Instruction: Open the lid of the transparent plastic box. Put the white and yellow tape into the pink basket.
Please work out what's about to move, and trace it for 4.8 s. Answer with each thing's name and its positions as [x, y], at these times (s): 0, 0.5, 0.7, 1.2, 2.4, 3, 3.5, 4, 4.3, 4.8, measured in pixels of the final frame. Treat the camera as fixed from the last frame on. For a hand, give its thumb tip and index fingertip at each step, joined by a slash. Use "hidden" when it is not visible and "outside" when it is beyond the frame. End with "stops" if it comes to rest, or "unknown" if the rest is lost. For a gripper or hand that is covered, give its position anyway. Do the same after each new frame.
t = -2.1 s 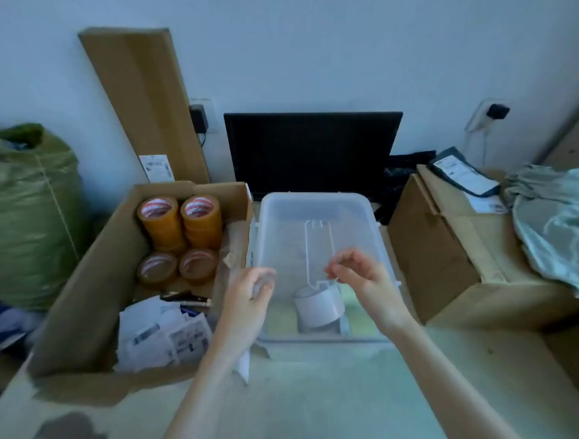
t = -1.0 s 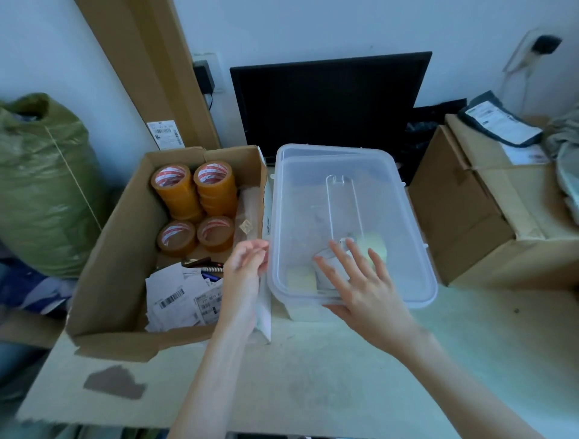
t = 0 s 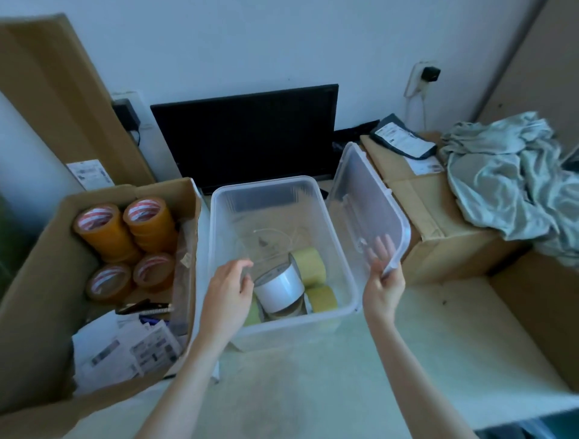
white tape roll: [279, 286] [279, 286] [279, 286] [281, 286] [212, 253] [218, 258] [217, 258] [217, 258] [229, 259] [311, 323]
pale beige tape roll: [286, 309] [286, 309] [286, 309] [286, 309] [286, 309] [286, 309] [282, 283] [272, 245] [284, 250] [371, 328]
left hand: [248, 275]/[252, 262] [250, 277]/[253, 268] [250, 277]/[253, 268] [259, 282]/[262, 268] [183, 264]/[193, 251] [185, 263]/[193, 256] [186, 261]/[191, 251] [187, 260]/[194, 250] [215, 244]/[219, 256] [305, 321]/[310, 325]
right hand: [379, 259]/[382, 237] [364, 275]/[362, 274] [371, 275]/[383, 269] [362, 266]/[357, 243] [286, 274]/[272, 254] [295, 272]/[287, 270] [277, 261]/[276, 265] [290, 225]/[284, 230] [305, 230]/[308, 241] [375, 311]/[398, 301]

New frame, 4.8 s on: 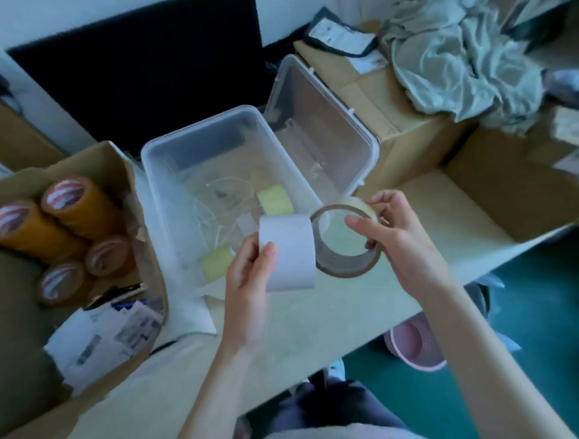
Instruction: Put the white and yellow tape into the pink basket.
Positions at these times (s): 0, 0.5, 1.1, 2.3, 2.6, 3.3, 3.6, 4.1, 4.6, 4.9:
white tape roll: [287, 253] [400, 304] [439, 358] [404, 335] [415, 344] [415, 344] [415, 344] [415, 344] [415, 344] hidden
pale beige tape roll: [346, 238] [470, 334] [495, 380] [422, 350] [424, 353] [424, 353] [424, 353] [424, 353] [424, 353] hidden
left hand: [278, 250]/[285, 253] [426, 304]/[426, 310] [481, 347]/[479, 356] [415, 328]/[414, 325] [413, 330]/[419, 334] [456, 341]/[465, 347] [465, 325]/[482, 334] [445, 264]/[463, 268] [294, 227]/[307, 224] [211, 222]/[222, 221]
right hand: [347, 221]/[367, 206] [495, 312]/[509, 317] [536, 386]/[530, 378] [435, 355]/[436, 351] [438, 359]/[439, 354] [504, 376]/[506, 369] [550, 368]/[554, 359] [521, 283]/[521, 275] [354, 222]/[349, 215] [277, 210]/[270, 202]

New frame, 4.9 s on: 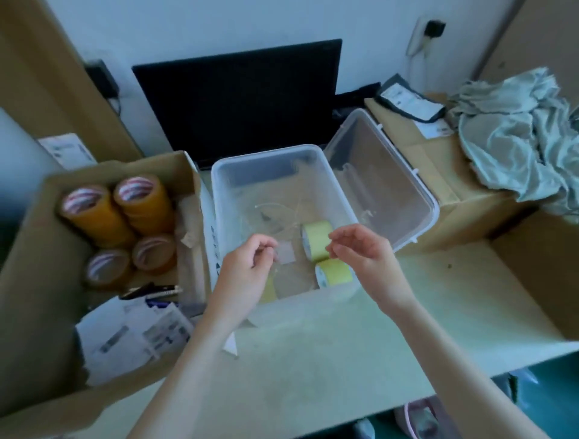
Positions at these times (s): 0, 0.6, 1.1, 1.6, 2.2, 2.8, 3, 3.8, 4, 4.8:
yellow tape roll: [268, 290] [261, 297] [275, 266] [263, 224] [260, 225] [259, 218] [287, 225] [483, 363] [508, 414] [423, 408]
yellow tape roll: [318, 241] [318, 241] [318, 241] [315, 245] [303, 232] [327, 201] [363, 220] [563, 407] outside outside
left hand: [270, 247]/[281, 249] [264, 296]/[276, 279] [267, 269]/[268, 259] [257, 247]/[254, 241] [254, 245]/[251, 237] [255, 245]/[249, 235] [279, 252]/[273, 241] [496, 392]/[498, 380] [524, 433]/[526, 424] [438, 418]/[438, 414]
right hand: [333, 250]/[331, 242] [319, 233]/[308, 222] [322, 219]/[310, 209] [311, 237]/[293, 229] [313, 235]/[306, 221] [319, 232]/[339, 228] [353, 249]/[373, 255] outside outside outside

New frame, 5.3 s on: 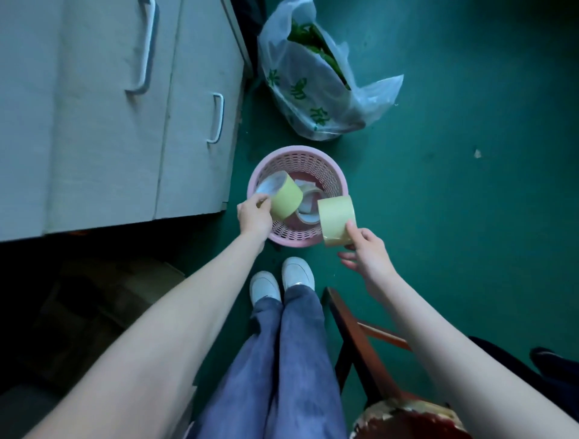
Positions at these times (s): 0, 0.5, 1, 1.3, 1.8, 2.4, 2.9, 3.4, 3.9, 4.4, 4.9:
yellow tape roll: [337, 220] [317, 209] [298, 214] stops
left hand: [267, 204]/[273, 197] [247, 217]/[256, 206] [246, 236]/[256, 223] [249, 253]/[263, 231] unknown
right hand: [348, 222]/[343, 237] [329, 211]/[322, 220] [315, 233]/[303, 223] [351, 235]/[334, 226] unknown

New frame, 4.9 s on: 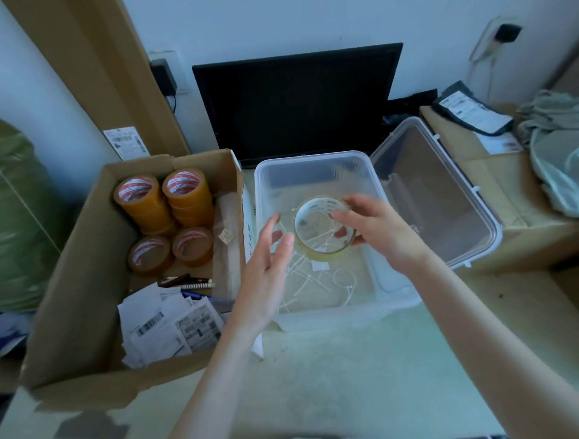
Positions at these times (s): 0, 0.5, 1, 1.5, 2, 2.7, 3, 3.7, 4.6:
yellow tape roll: [324, 228] [336, 262] [452, 393] outside outside [462, 438] stops
left hand: [292, 230]/[285, 208] [312, 258]/[318, 238] [458, 390]/[460, 356] outside outside outside outside outside [490, 330]/[514, 341]
right hand: [333, 213]/[327, 210] [361, 256]/[352, 247] [527, 427]/[490, 391] outside outside outside outside outside [557, 366]/[556, 360]

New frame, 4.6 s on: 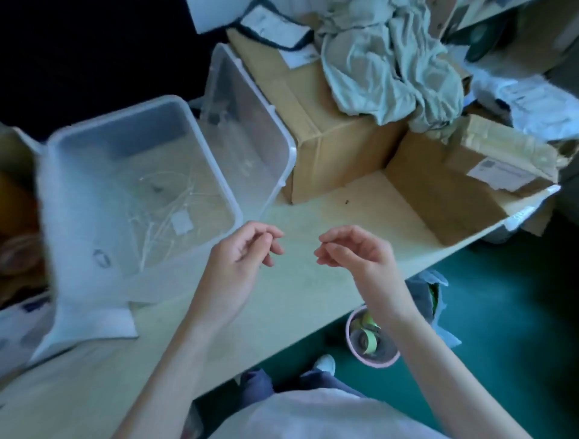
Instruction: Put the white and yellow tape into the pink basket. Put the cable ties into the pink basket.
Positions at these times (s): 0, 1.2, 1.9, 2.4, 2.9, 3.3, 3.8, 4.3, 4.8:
bunch of white cable ties: [166, 201] [166, 201] [159, 186] [134, 153] [177, 122] [180, 129] [180, 138] [178, 144] [179, 148]
left hand: [267, 237]/[284, 239] [164, 200]/[162, 196] [148, 196]/[154, 199] [122, 176]/[126, 181] [140, 194]/[148, 199] [159, 206]/[155, 197] [148, 207]/[149, 207] [108, 174]/[120, 172] [137, 217]/[148, 214]
right hand: [329, 246]/[321, 242] [178, 156]/[160, 149] [178, 154]/[163, 148] [128, 151]/[133, 166] [181, 116]/[170, 136] [179, 138]/[166, 149] [181, 145]/[168, 158] [175, 151]/[170, 164] [172, 147]/[173, 161]

